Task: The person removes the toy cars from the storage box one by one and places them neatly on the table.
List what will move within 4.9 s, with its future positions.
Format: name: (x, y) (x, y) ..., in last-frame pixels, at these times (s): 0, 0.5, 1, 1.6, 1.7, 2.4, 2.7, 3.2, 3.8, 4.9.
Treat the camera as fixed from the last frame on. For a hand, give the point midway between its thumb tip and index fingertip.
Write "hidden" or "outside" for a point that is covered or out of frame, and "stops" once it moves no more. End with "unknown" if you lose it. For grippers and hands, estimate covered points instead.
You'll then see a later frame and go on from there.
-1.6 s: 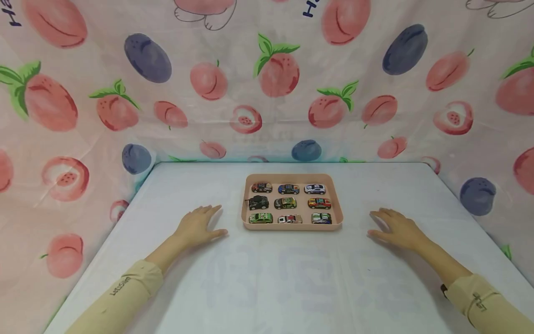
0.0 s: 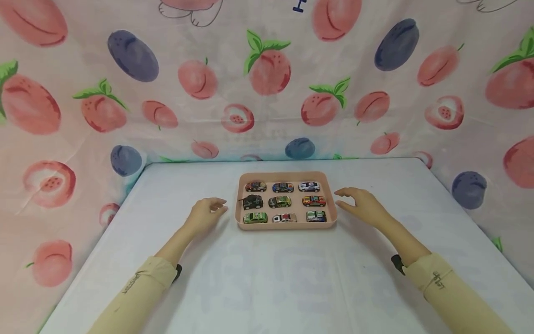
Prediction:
black and orange toy car: (255, 186) (255, 186) (255, 186) (255, 186) (255, 186) (255, 186) (255, 186) (250, 187) (253, 187) (267, 178)
left hand: (228, 205) (234, 198) (238, 200) stops
right hand: (337, 199) (311, 194) (285, 189) (274, 180) (272, 180) (255, 186) (255, 184) (254, 189) (256, 187) (266, 181)

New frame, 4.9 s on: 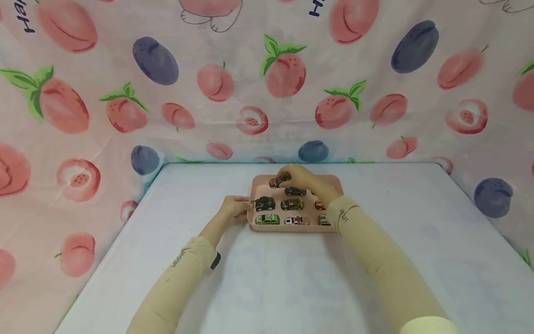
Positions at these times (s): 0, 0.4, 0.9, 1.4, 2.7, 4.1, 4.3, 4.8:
black and orange toy car: (279, 180) (282, 184) (292, 187) (315, 187) (359, 187) (354, 191) stops
right hand: (279, 183) (282, 186) (293, 189) (313, 188) (358, 187) (355, 189) (354, 184) (339, 172)

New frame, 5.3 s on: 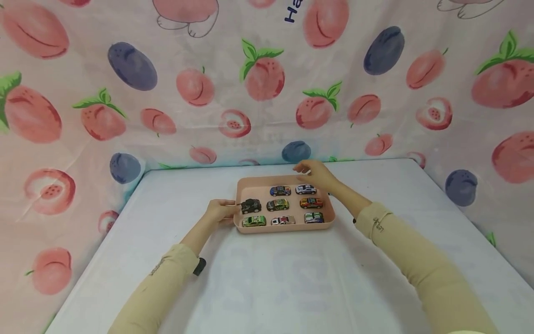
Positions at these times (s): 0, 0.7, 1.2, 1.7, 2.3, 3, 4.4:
dark green toy tank: (251, 206) (251, 206) (251, 206) (251, 206) (249, 205) (251, 203) (260, 199)
right hand: (296, 174) (265, 186) (253, 194) (249, 204) (251, 205) (252, 205) (262, 201)

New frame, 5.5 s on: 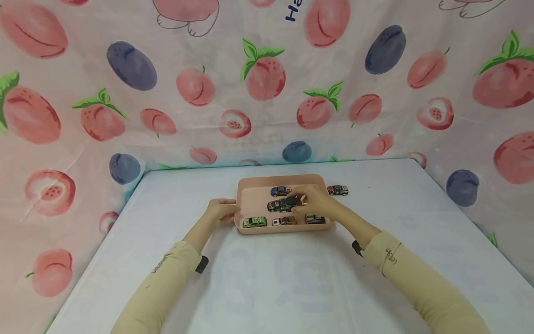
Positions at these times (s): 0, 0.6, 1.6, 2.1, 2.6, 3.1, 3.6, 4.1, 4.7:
dark green toy tank: (291, 201) (315, 199) (346, 196) (342, 200) stops
right hand: (291, 204) (317, 201) (347, 197) (345, 200) (342, 201) (341, 201) (339, 193) (323, 187) (287, 200)

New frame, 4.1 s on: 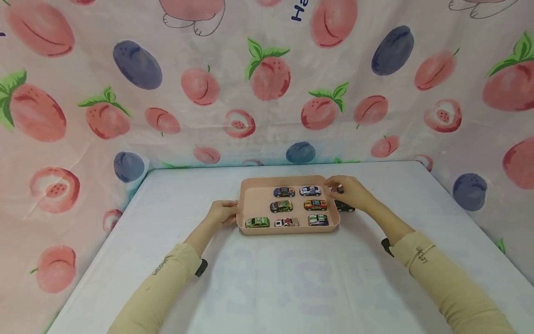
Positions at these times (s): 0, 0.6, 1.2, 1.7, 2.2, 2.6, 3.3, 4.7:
bright green toy car: (257, 223) (257, 223) (257, 223) (257, 223) (254, 222) (254, 222) (257, 220) (282, 213)
right hand: (327, 189) (290, 201) (262, 213) (255, 219) (256, 221) (259, 224) (260, 221) (283, 213)

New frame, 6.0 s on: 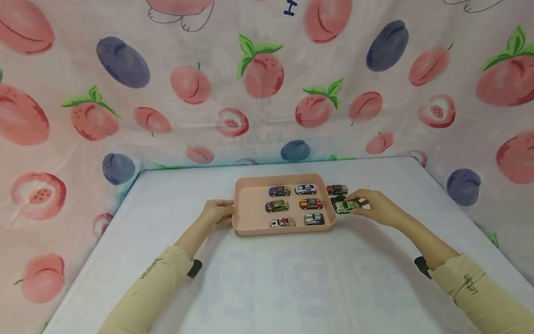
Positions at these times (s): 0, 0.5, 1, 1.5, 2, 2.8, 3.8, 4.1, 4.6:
bright green toy car: (348, 206) (349, 211) (346, 217) (345, 217) (344, 218) (344, 218) (344, 218) (344, 218) hidden
right hand: (349, 207) (349, 212) (344, 217) (344, 218) (346, 216) (335, 197) (300, 182) (293, 181) (281, 184)

